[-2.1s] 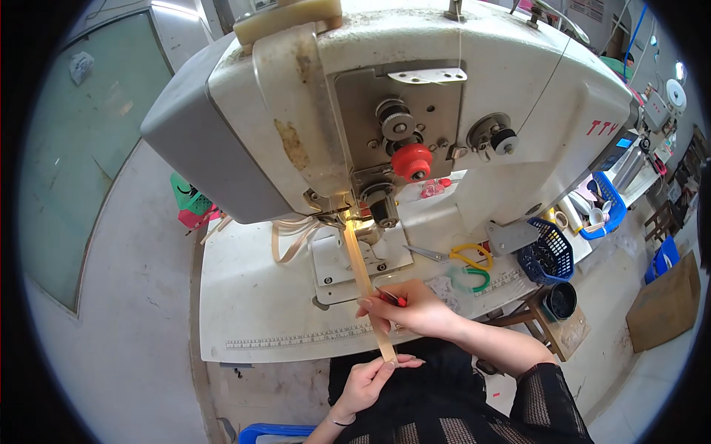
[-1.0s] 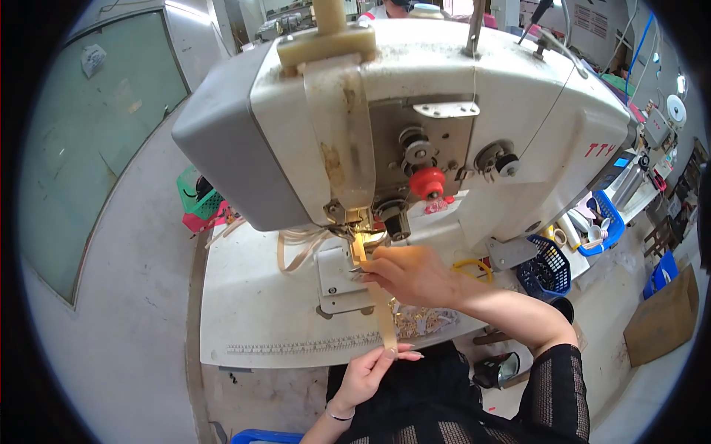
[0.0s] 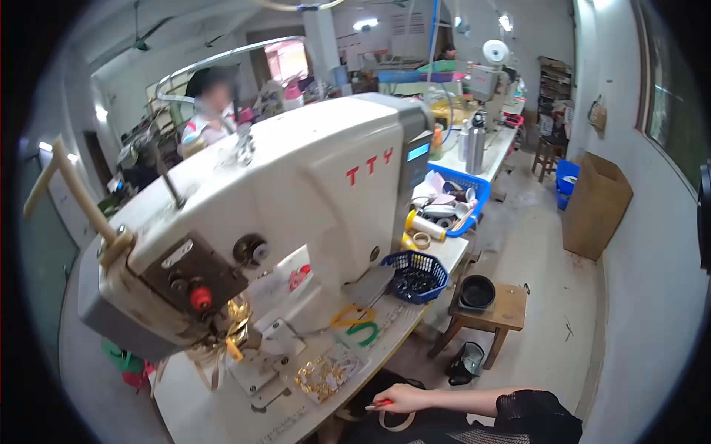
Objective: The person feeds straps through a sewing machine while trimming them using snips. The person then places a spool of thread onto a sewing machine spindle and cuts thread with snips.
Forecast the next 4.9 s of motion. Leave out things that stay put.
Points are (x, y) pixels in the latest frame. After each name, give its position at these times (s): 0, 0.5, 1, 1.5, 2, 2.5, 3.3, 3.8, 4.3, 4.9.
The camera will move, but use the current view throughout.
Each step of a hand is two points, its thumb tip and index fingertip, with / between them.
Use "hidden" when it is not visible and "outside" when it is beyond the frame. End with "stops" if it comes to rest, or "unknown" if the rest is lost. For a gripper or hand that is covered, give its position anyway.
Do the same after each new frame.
red thread snips: (380, 404) (392, 395) (417, 340) (438, 282) (453, 228) (420, 252) (358, 294) hidden hidden hidden
short beige strap piece: (398, 427) (394, 416) (446, 354) (465, 240) hidden hidden hidden hidden hidden hidden
long beige strap: (207, 362) (207, 362) (207, 362) (207, 362) (207, 362) (207, 362) (207, 362) (219, 355) (233, 347) (234, 346)
yellow plastic spool: hidden (393, 405) (474, 320) (465, 194) hidden hidden hidden hidden hidden hidden
left hand: (348, 408)/(339, 398) (395, 421)/(386, 400) (382, 413)/(375, 399) (353, 422)/(354, 416) (287, 436)/(274, 413) (266, 366)/(223, 351) (222, 365)/(199, 350) (211, 335)/(206, 322) (217, 351)/(221, 353) (218, 350)/(223, 352)
right hand: (374, 411)/(378, 407) (382, 408)/(382, 398) (492, 305)/(489, 316) (475, 201)/(475, 204) (456, 221)/(451, 217) (409, 250)/(400, 243) (357, 285)/(348, 282) (282, 311)/(274, 306) (253, 345)/(238, 338) (251, 345)/(255, 338)

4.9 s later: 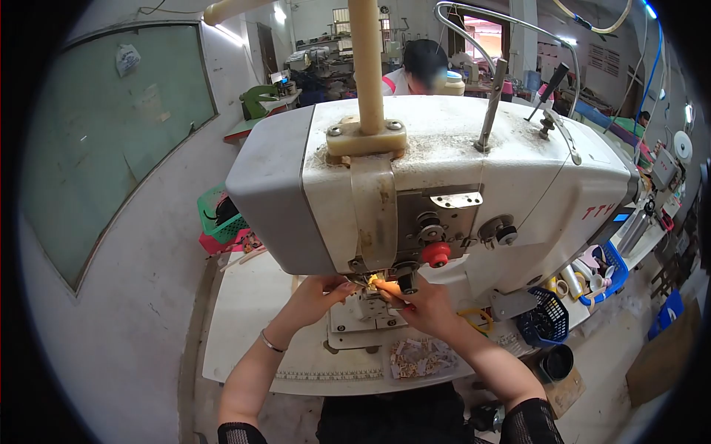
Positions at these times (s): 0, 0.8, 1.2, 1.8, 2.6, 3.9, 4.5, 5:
red thread snips: hidden (407, 315) (408, 342) (426, 381) (413, 383) (411, 410) (410, 410) (481, 352)
long beige strap: (355, 284) (366, 349) (381, 342) (418, 318) (376, 345) (380, 346) (377, 344) (365, 338)
left hand: (352, 287)/(352, 288) (367, 412)/(379, 411) (392, 404)/(398, 402) (364, 265)/(341, 249) (126, 237)/(127, 232) (379, 391)/(390, 390) stops
right hand: (388, 299)/(397, 296) (386, 315)/(379, 328) (385, 345)/(374, 355) (403, 373)/(399, 385) (390, 385)/(386, 393) (389, 412)/(376, 414) (390, 414)/(375, 415) (464, 354)/(475, 344)

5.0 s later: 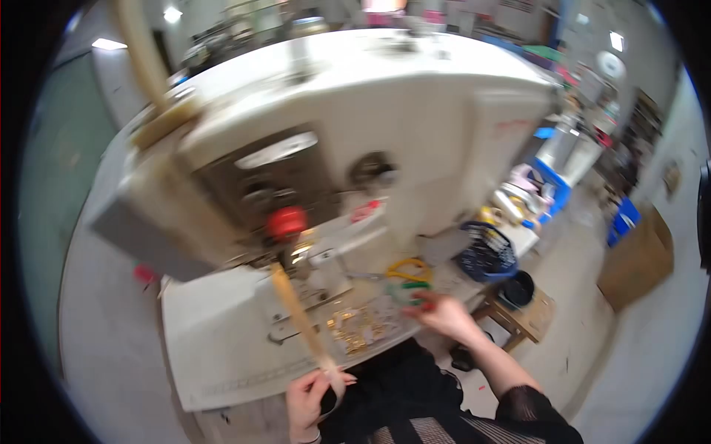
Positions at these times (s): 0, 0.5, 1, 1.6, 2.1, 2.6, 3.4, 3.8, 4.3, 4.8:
red thread snips: (425, 304) (498, 318) (597, 275) (532, 303) (545, 301) (452, 307) (364, 366) (365, 374) stops
long beige strap: (302, 321) (278, 316) (288, 319) (288, 320) (275, 335) (308, 338) (308, 325) stops
clear plastic box of gold and white clips: (367, 324) (449, 331) (578, 253) (522, 280) (518, 286) stops
left hand: (326, 375)/(339, 373) (310, 376)/(323, 370) (353, 358)/(347, 344) (351, 371)/(357, 354) (331, 378)/(332, 375) (342, 391)/(358, 381) (347, 396)/(355, 400) (348, 404)/(356, 407) (349, 405)/(356, 402) (347, 400)/(351, 402)
right hand: (407, 312)/(418, 297) (483, 321)/(476, 310) (590, 268)/(587, 272) (527, 296)/(526, 297) (544, 292)/(538, 291) (439, 305)/(431, 299) (339, 376)/(328, 382) (341, 385)/(329, 391) stops

